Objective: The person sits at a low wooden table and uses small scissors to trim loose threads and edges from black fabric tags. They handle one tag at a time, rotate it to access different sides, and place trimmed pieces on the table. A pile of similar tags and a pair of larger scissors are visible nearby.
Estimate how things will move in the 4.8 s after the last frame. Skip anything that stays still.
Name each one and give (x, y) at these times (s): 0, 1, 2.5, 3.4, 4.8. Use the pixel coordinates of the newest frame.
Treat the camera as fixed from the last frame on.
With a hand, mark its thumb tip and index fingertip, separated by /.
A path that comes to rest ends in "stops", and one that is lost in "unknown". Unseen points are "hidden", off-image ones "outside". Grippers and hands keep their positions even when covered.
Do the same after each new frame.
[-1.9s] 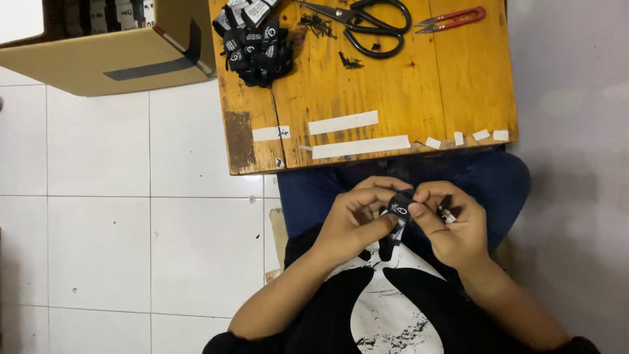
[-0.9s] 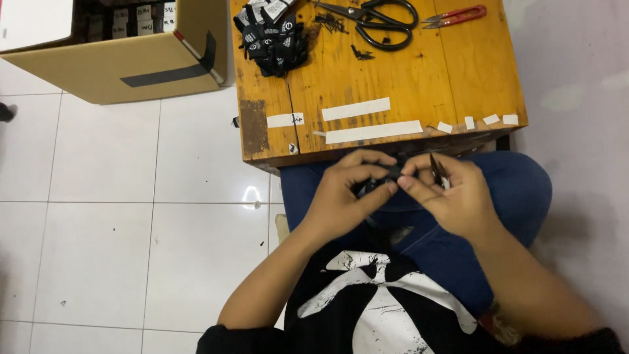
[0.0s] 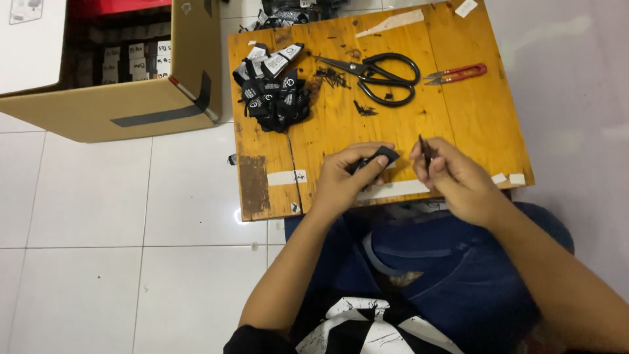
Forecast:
small black thread snips: (427, 155) (405, 160) stops
right hand: (435, 157)/(412, 161) (415, 151)/(413, 184) (413, 151)/(416, 186) stops

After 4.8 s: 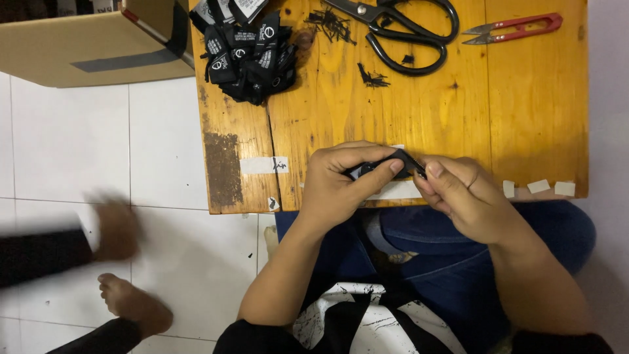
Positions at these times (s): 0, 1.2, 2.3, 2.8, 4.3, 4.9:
black fabric tags with white print: (387, 165) (388, 165) (387, 164) (387, 164) (386, 164) (390, 177)
small black thread snips: (419, 170) (419, 170) (420, 170) (421, 170) (425, 162) (459, 155)
left hand: (402, 166)/(401, 151) (402, 167)/(401, 152) (402, 166)/(401, 151) (401, 166)/(402, 152) (400, 168)/(399, 153) (420, 178)/(419, 173)
right hand: (432, 156)/(431, 204) (434, 158)/(435, 209) (433, 157)/(439, 208) (436, 158)/(440, 208) (440, 154)/(436, 201) (436, 155)/(432, 144)

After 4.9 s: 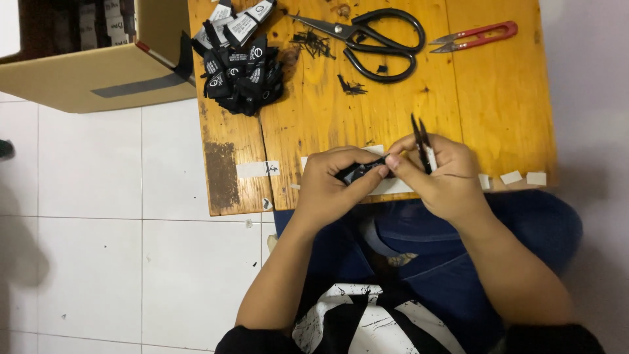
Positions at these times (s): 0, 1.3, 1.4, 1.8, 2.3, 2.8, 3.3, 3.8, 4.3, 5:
black fabric tags with white print: (364, 170) (366, 161) (359, 157) (366, 162) (367, 163) (367, 163) (367, 162) (363, 160) (377, 166) (379, 165)
small black thread snips: (424, 148) (415, 146) (403, 151) (396, 162) (395, 162) (395, 162) (395, 162) (425, 142) (438, 149) (431, 181)
left hand: (388, 169)/(387, 164) (375, 158)/(376, 153) (365, 151)/(370, 148) (375, 157)/(378, 151) (376, 157)/(379, 151) (376, 158)/(379, 152) (378, 159)/(379, 153) (375, 157)/(376, 147) (393, 183)/(390, 142) (395, 199)/(385, 147)
right hand: (403, 149)/(399, 139) (425, 142)/(404, 170) (414, 146)/(402, 181) (408, 151)/(405, 195) (407, 151)/(413, 197) (406, 151)/(415, 195) (408, 152)/(418, 196) (408, 150)/(398, 157) (401, 154)/(404, 145) (393, 182)/(393, 174)

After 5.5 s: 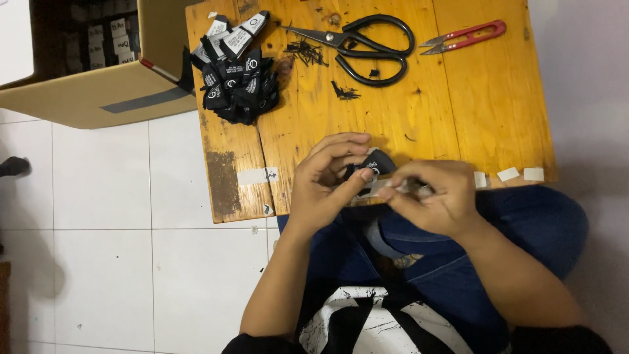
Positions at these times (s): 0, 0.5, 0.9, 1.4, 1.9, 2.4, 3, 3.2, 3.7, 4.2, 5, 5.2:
black fabric tags with white print: (371, 169) (373, 171) (373, 171) (372, 167) (373, 170) (370, 175) (369, 176) (369, 175) (365, 170) (348, 162) (348, 169) (349, 169)
small black thread snips: (417, 189) (436, 158) (434, 155) (430, 155) (436, 154) (423, 165) (426, 150) (423, 150) (431, 148) (379, 159) stops
left hand: (371, 172)/(366, 149) (385, 177)/(380, 154) (385, 174)/(375, 165) (380, 174)/(366, 159) (385, 173)/(374, 163) (389, 178)/(389, 160) (384, 175)/(385, 169) (382, 175)/(382, 173) (375, 168)/(374, 170) (359, 154)/(358, 152) (361, 157)/(363, 157) (363, 157)/(365, 157)
right hand: (380, 191)/(389, 184) (395, 164)/(397, 158) (388, 172)/(395, 160) (387, 169)/(396, 162) (389, 169)/(399, 144) (386, 176)/(390, 167) (401, 162)/(396, 158) (403, 163)/(398, 163) (445, 143)/(404, 147) (393, 151)/(394, 190) (391, 153)/(399, 195) (393, 153)/(402, 194)

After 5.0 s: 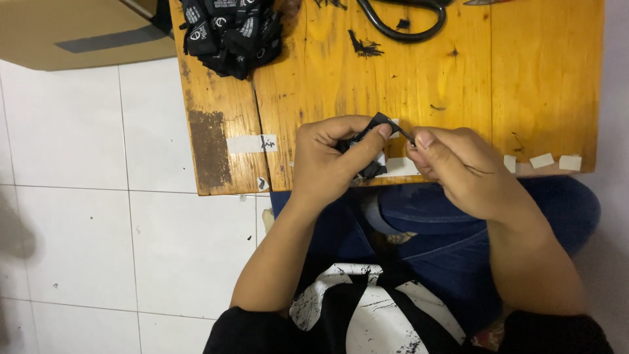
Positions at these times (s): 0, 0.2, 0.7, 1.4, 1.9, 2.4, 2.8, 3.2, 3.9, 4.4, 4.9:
black fabric tags with white print: (370, 145) (371, 145) (372, 145) (374, 147) (375, 148) (377, 148) (379, 149) (381, 150) (389, 158) (390, 153) (396, 153)
small black thread snips: (409, 139) (410, 139) (412, 139) (413, 140) (414, 141) (416, 141) (418, 142) (419, 142) (457, 140) (442, 176) (458, 142)
left hand: (388, 130)/(390, 131) (390, 131)/(392, 131) (393, 131)/(397, 129) (395, 133)/(397, 131) (396, 138)/(396, 136) (398, 138)/(398, 136) (398, 141)/(399, 139) (402, 142)/(402, 140) (398, 133)/(412, 145) (383, 141)/(396, 80) (405, 154)/(382, 67)
right hand: (426, 127)/(428, 179) (428, 128)/(431, 179) (427, 128)/(429, 180) (428, 127)/(434, 180) (427, 126)/(435, 182) (425, 125)/(440, 181) (428, 124)/(441, 179) (429, 123)/(440, 180) (407, 146)/(412, 133) (396, 176)/(398, 169) (410, 148)/(415, 143)

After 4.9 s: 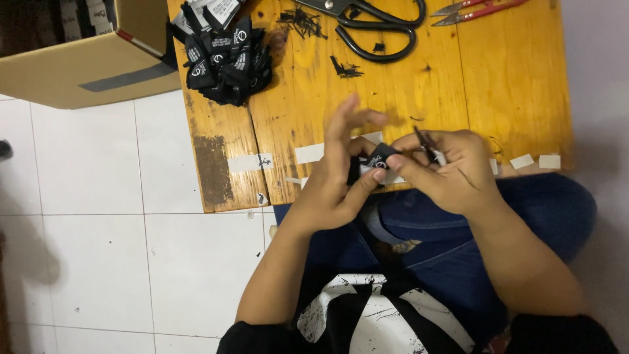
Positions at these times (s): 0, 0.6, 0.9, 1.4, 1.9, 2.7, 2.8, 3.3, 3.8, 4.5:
black fabric tags with white print: (374, 162) (372, 161) (373, 161) (379, 167) (367, 159) (363, 155) (363, 156) (357, 154) (350, 148) (351, 149)
small black thread snips: (429, 148) (448, 133) (437, 136) (465, 119) (442, 132) (392, 152) (392, 153) (395, 143) (389, 147) (390, 147)
left hand: (381, 162)/(350, 89) (395, 164)/(394, 164) (388, 158)/(395, 157) (391, 166)/(390, 170) (382, 153)/(384, 153) (370, 150)/(373, 147) (371, 150)/(372, 144) (369, 147)/(370, 141) (359, 137)/(358, 130) (361, 140)/(358, 134)
right hand: (387, 157)/(392, 152) (397, 146)/(397, 140) (406, 154)/(400, 148) (441, 126)/(418, 138) (466, 109)/(414, 141) (403, 132)/(409, 187) (404, 133)/(411, 187) (407, 126)/(415, 181) (401, 127)/(413, 185) (401, 129)/(416, 186)

